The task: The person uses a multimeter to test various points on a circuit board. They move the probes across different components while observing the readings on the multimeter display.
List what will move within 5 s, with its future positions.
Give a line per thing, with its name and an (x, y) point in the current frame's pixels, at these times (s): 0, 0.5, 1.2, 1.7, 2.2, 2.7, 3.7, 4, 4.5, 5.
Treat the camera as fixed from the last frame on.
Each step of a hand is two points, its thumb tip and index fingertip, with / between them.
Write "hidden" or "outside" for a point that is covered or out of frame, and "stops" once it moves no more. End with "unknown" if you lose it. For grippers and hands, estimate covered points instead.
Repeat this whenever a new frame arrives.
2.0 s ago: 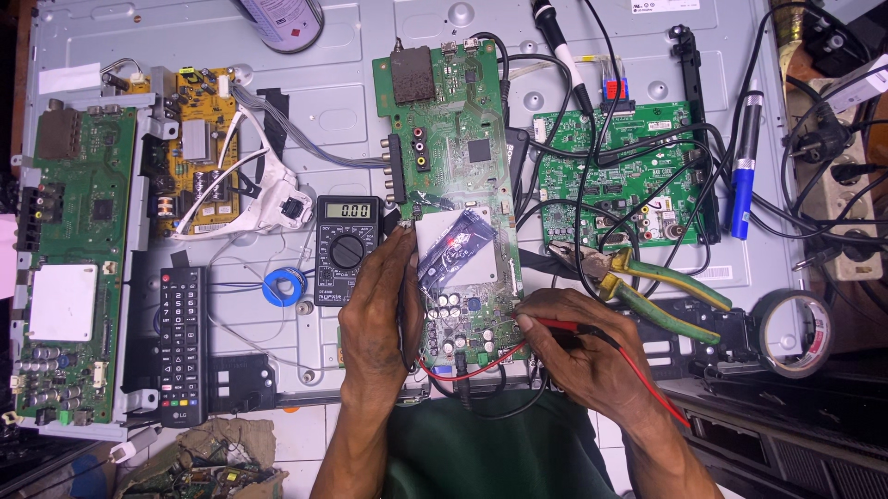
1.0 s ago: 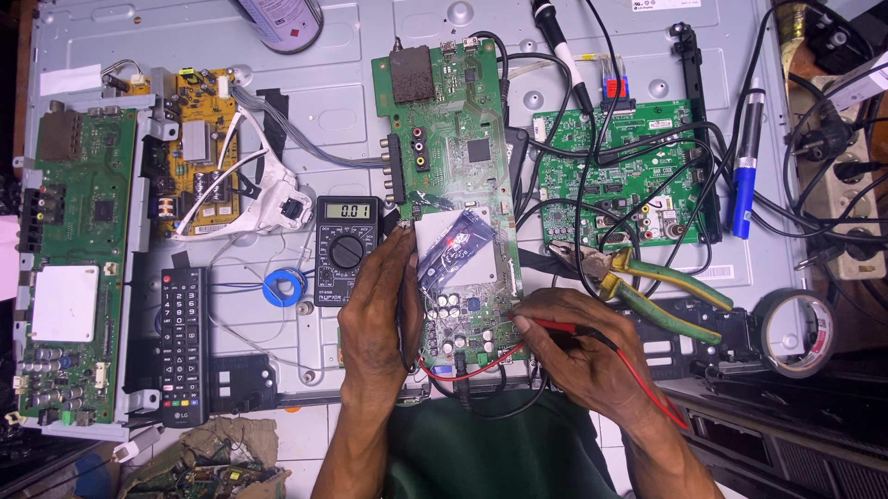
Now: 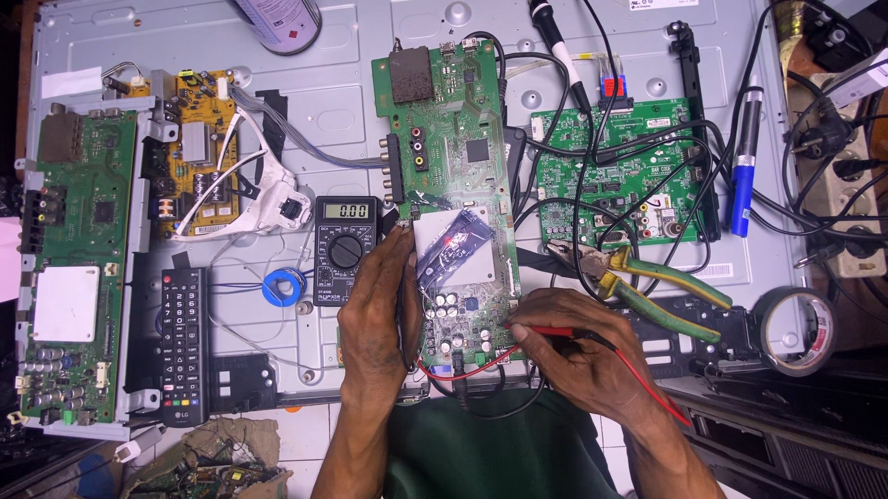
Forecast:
right hand: (518, 329)/(513, 329) (516, 330)/(509, 326) (517, 328)/(510, 327) (517, 328)/(510, 327) (517, 328)/(510, 327) (518, 325)/(511, 323) (516, 328)/(506, 331) (516, 330)/(507, 333) (542, 326)/(516, 328) (524, 329)/(509, 322)

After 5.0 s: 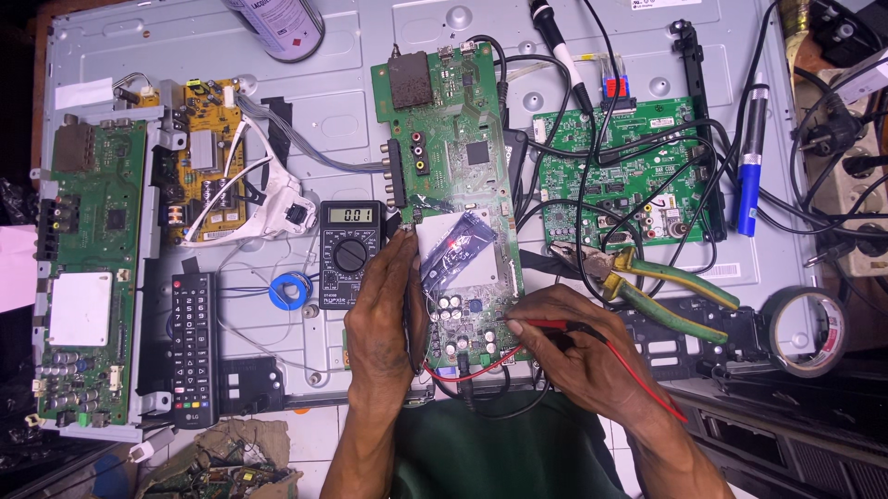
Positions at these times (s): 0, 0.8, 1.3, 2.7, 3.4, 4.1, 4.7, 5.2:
red multimeter probe: (551, 324) (552, 322) (549, 322) (550, 322) (557, 321) (556, 377) (556, 370) (555, 364)
right hand: (527, 332)/(511, 325) (517, 326)/(508, 329) (524, 332)/(510, 326) (529, 333)/(514, 329) (518, 325)/(521, 336) (514, 347)/(508, 328) stops

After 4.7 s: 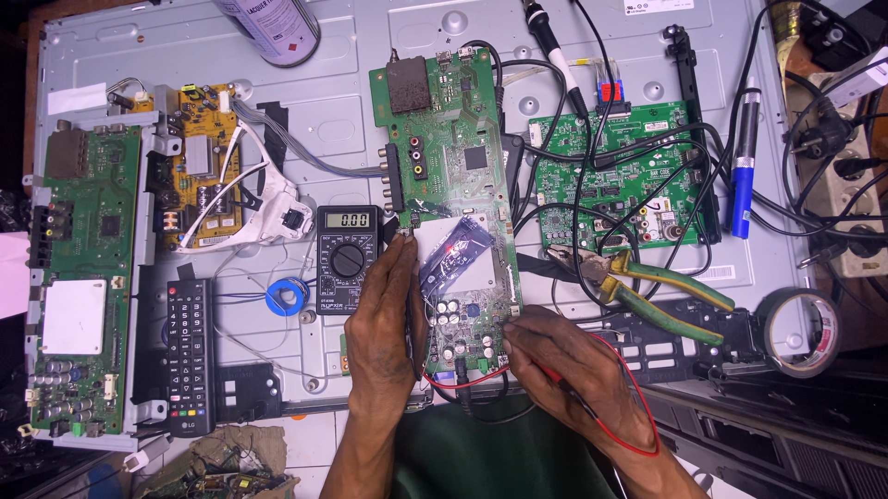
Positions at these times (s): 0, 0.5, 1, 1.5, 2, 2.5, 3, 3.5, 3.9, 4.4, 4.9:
red multimeter probe: (554, 374) (552, 369) (551, 367) (548, 364) (548, 365) (549, 365) (553, 364) (569, 355) (571, 354) (564, 357) (561, 357)

